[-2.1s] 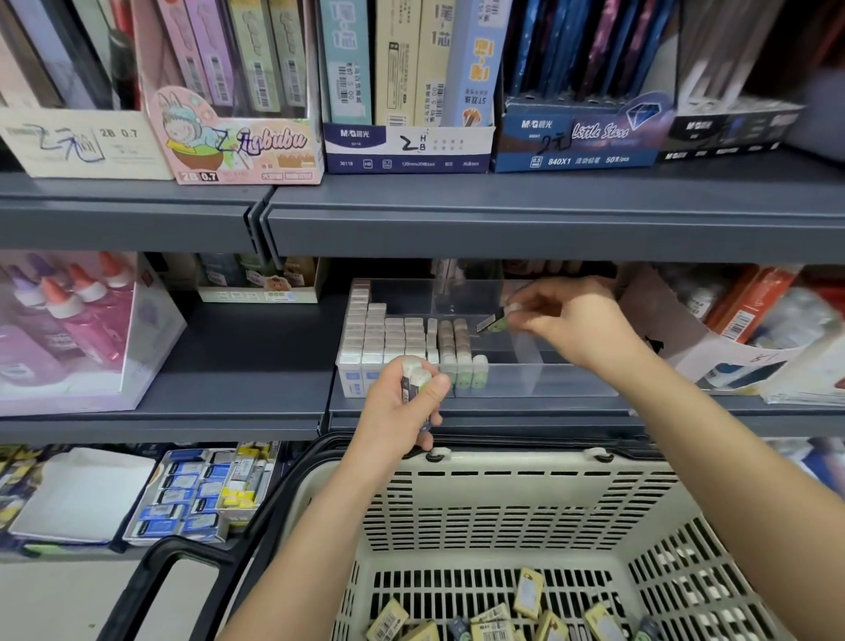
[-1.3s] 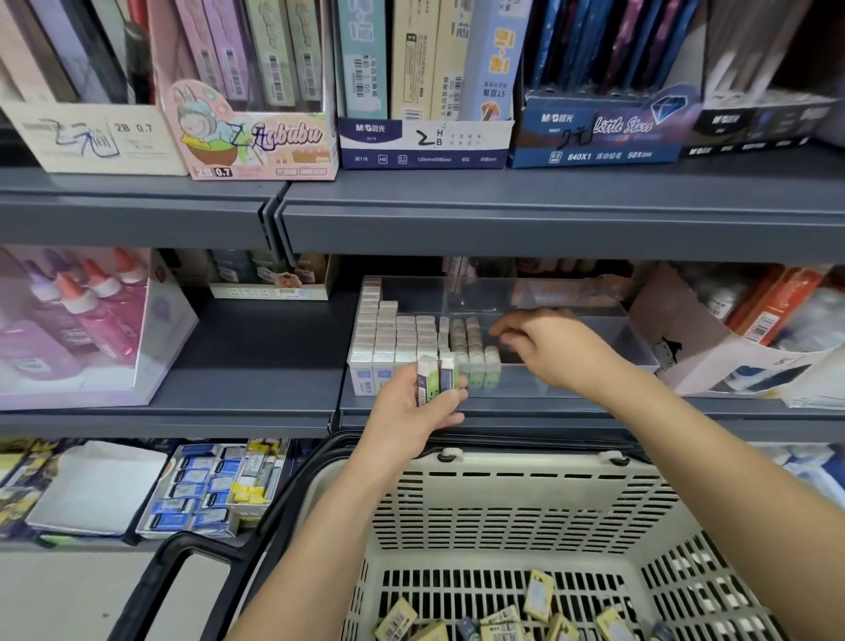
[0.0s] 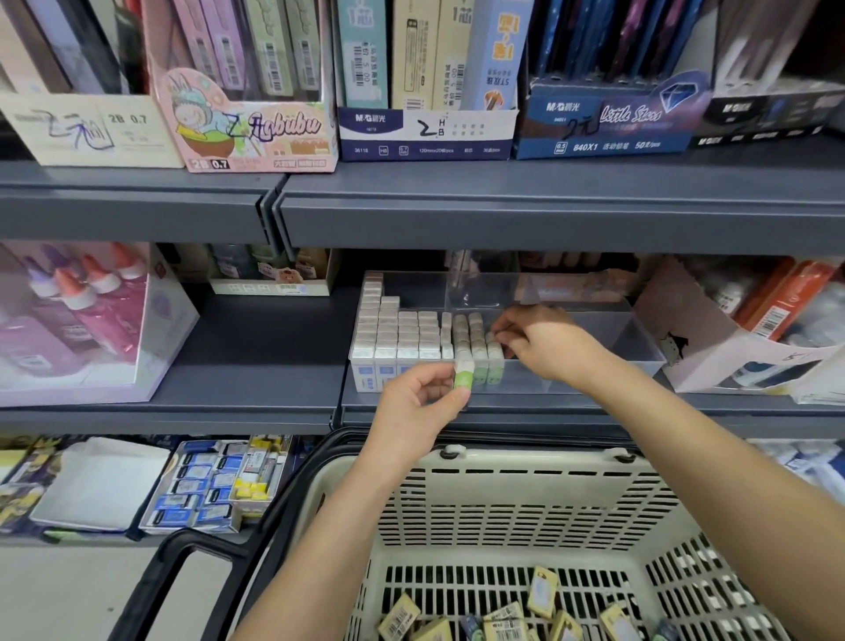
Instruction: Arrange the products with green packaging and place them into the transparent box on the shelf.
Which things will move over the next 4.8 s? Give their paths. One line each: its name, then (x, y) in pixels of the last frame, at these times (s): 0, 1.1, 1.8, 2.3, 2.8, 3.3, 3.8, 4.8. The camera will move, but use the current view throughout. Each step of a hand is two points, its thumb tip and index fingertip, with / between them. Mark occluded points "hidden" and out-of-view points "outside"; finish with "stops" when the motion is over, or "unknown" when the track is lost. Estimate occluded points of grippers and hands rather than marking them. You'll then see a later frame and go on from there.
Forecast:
green and navy eraser: (463, 374) (501, 317) hidden hidden hidden hidden hidden hidden
pile of yellow and green erasers: (522, 621) (522, 621) (522, 621) (522, 621) outside outside outside outside
left hand: (468, 390)/(469, 366) (387, 364)/(355, 337) (391, 369)/(358, 343) (486, 524)/(490, 516) (422, 633)/(422, 608) outside/(416, 624) outside/(418, 624) outside/(415, 593)
right hand: (498, 330)/(491, 331) (511, 305)/(505, 301) (504, 323)/(496, 314) (500, 580)/(493, 562) outside outside outside outside

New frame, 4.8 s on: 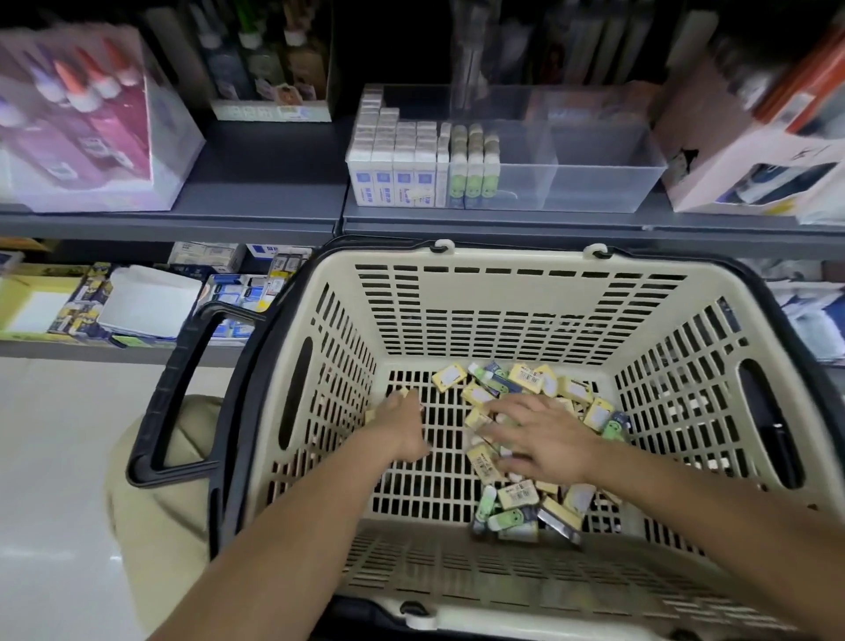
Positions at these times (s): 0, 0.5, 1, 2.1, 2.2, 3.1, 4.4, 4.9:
green and navy eraser: hidden hidden hidden hidden hidden (501, 352) (494, 126) (493, 143)
green and navy eraser: hidden hidden (509, 387) (488, 375) (483, 368) (494, 335) (459, 171) (457, 172)
green and navy eraser: hidden hidden (494, 384) (474, 378) (469, 370) (476, 338) (433, 182) (433, 181)
green and navy eraser: hidden hidden (431, 407) (426, 374) (434, 361) (462, 335) (416, 183) (415, 184)
pile of yellow and green erasers: (522, 447) (515, 451) (520, 420) stops
left hand: (423, 447)/(413, 385) (404, 463)/(386, 426) (443, 419)/(430, 395) (435, 371)/(432, 365) (451, 358)/(449, 353) (504, 338)/(501, 324) (457, 182)/(447, 168) (458, 181)/(447, 169)
right hand: (497, 461)/(476, 425) (492, 403)/(506, 372) (502, 399)/(511, 377) (472, 383)/(486, 378) (466, 379)/(480, 378) (508, 341)/(509, 334) (505, 113)/(495, 113) (514, 123)/(501, 131)

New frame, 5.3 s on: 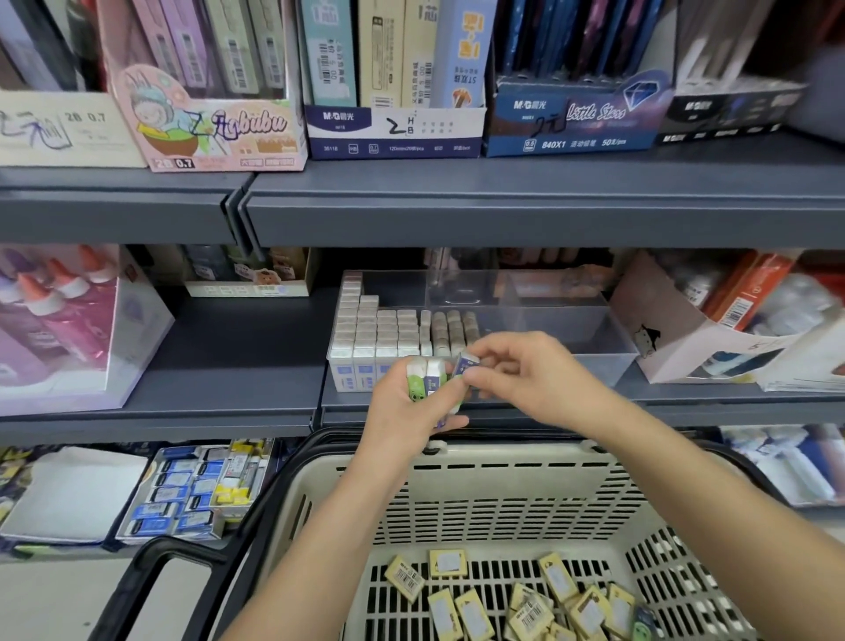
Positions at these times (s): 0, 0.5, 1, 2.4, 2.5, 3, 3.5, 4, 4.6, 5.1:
green and navy eraser: (463, 366) (508, 336) (511, 322) hidden hidden hidden hidden hidden hidden hidden
green and navy eraser: (434, 378) (427, 376) (423, 376) (471, 389) (487, 363) (491, 344) (491, 361) stops
green and navy eraser: (416, 383) (410, 381) (407, 381) (438, 387) (427, 382) (416, 376) (433, 375) (485, 334) (490, 336) hidden
left hand: (463, 379)/(453, 364) (455, 377)/(443, 367) (449, 376)/(439, 365) (457, 383)/(470, 377) (446, 376)/(457, 370) (427, 387)/(445, 374) (439, 386)/(460, 372) (438, 378)/(446, 358) (434, 380)/(441, 362) (449, 405)/(459, 394)
right hand: (463, 369)/(459, 366) (508, 316)/(507, 325) (517, 320)/(516, 317) (481, 370)/(479, 364) (496, 349)/(498, 343) (489, 332)/(495, 329) (487, 331)/(480, 323) (501, 314)/(504, 315) (492, 322)/(489, 324) (521, 347)/(506, 330)

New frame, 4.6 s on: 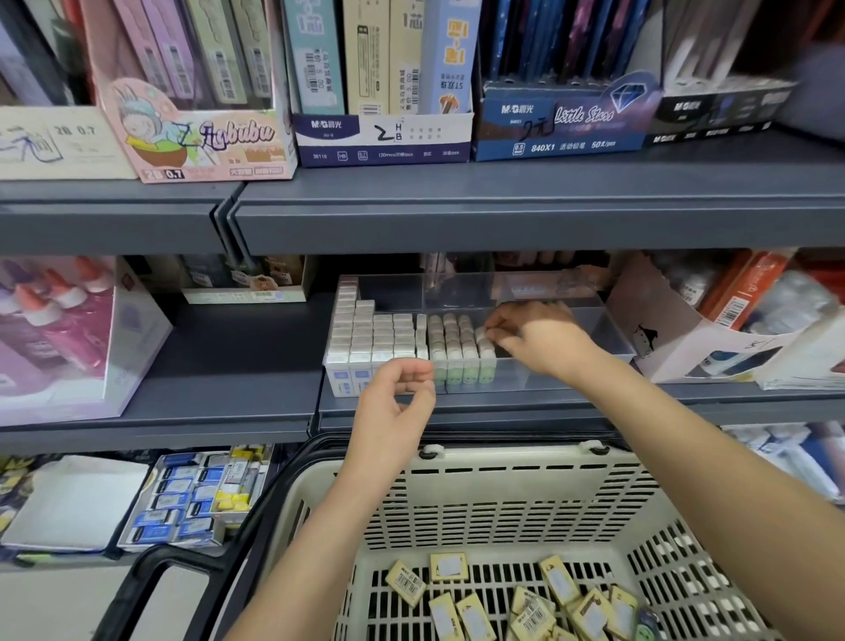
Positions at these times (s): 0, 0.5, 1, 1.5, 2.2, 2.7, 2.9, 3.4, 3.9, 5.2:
green and navy eraser: hidden hidden outside outside outside outside outside outside outside (485, 318)
green and navy eraser: hidden hidden outside outside outside outside outside (480, 628) (454, 613) (445, 395)
green and navy eraser: hidden hidden hidden (512, 631) (476, 590) (456, 609) (462, 629) (449, 616) (436, 606) (422, 392)
green and navy eraser: hidden hidden outside outside (457, 586) (444, 617) (450, 634) (437, 618) (424, 613) (407, 395)
left hand: (430, 384)/(436, 366) (444, 408)/(453, 398) (474, 576)/(480, 571) outside (479, 571)/(483, 580) (481, 621)/(472, 607) outside/(480, 628) (473, 603)/(469, 593) (459, 591)/(452, 579) (445, 399)/(440, 381)
right hand: (488, 325)/(485, 326) (516, 349)/(500, 332) (514, 636)/(511, 618) outside/(529, 633) (474, 609)/(484, 603) outside outside (481, 607)/(490, 617) outside (488, 308)/(488, 312)

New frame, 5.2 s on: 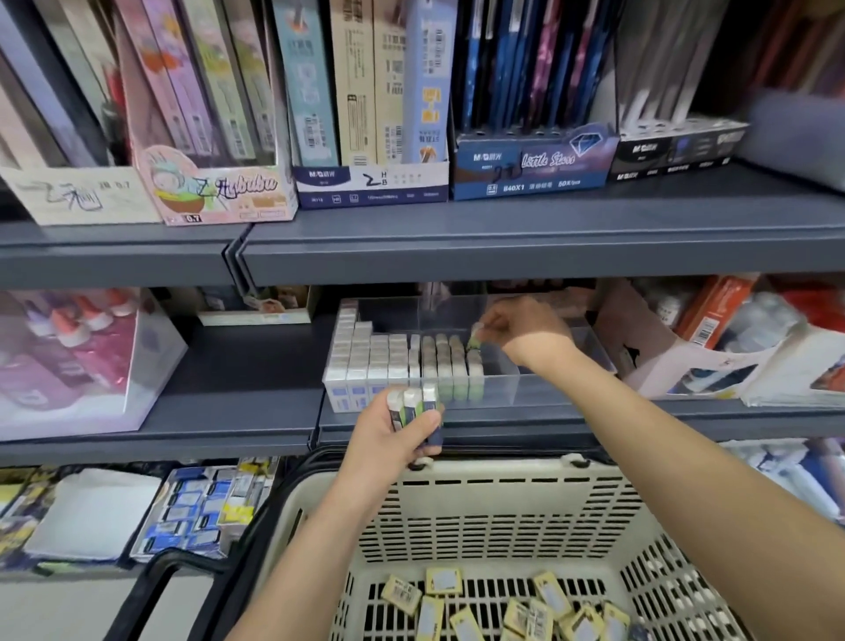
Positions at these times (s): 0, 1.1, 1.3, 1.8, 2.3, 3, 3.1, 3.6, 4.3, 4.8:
green and navy eraser: (432, 410) (457, 390) (481, 350) (471, 331) (469, 344) hidden hidden hidden hidden hidden
green and navy eraser: (412, 407) (437, 386) (425, 384) (420, 386) (418, 386) (453, 405) (468, 413) (512, 347) (490, 382) (491, 384)
green and navy eraser: (396, 410) (421, 388) (409, 388) (404, 389) (401, 390) (435, 404) (451, 413) (418, 402) (440, 403) (492, 403)
left hand: (434, 414)/(429, 397) (457, 393)/(451, 382) (448, 387)/(444, 379) (439, 390)/(436, 381) (439, 391)/(436, 382) (468, 409)/(472, 403) (483, 419)/(486, 412) (433, 400)/(435, 391) (445, 406)/(448, 387) (482, 413)/(482, 398)
right hand: (477, 328)/(477, 332) (459, 371)/(444, 374) (480, 333)/(485, 331) (477, 319)/(474, 318) (472, 333)/(476, 335) (472, 386)/(455, 375) (477, 402)/(455, 396) (515, 339)/(513, 340) (496, 354)/(486, 362) (496, 389)/(494, 388)

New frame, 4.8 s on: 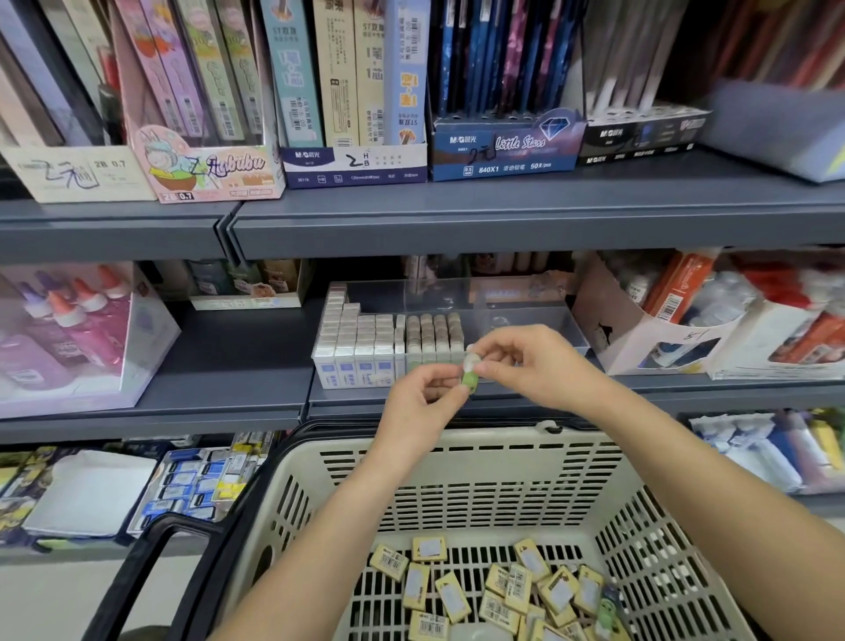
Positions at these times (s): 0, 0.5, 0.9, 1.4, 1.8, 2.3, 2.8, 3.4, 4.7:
green and navy eraser: (470, 373) (476, 333) (473, 340) (473, 345) hidden hidden hidden hidden hidden
green and navy eraser: (607, 611) (607, 611) (607, 611) (607, 611) (607, 611) (572, 591) (482, 593) (456, 624) (431, 606)
green and navy eraser: hidden hidden hidden hidden hidden outside outside outside (446, 624)
left hand: (462, 384)/(461, 369) (425, 399)/(435, 389) (422, 400)/(435, 393) (452, 449)/(465, 449) (480, 551)/(484, 557) (478, 577)/(481, 588) (484, 598)/(479, 588) (462, 638)/(459, 630) (451, 619)/(451, 602)
right hand: (474, 361)/(472, 360) (483, 321)/(476, 321) (476, 332)/(469, 336) (512, 399)/(504, 391) (557, 563)/(555, 555) (569, 627)/(578, 595) (500, 599)/(503, 615) outside outside

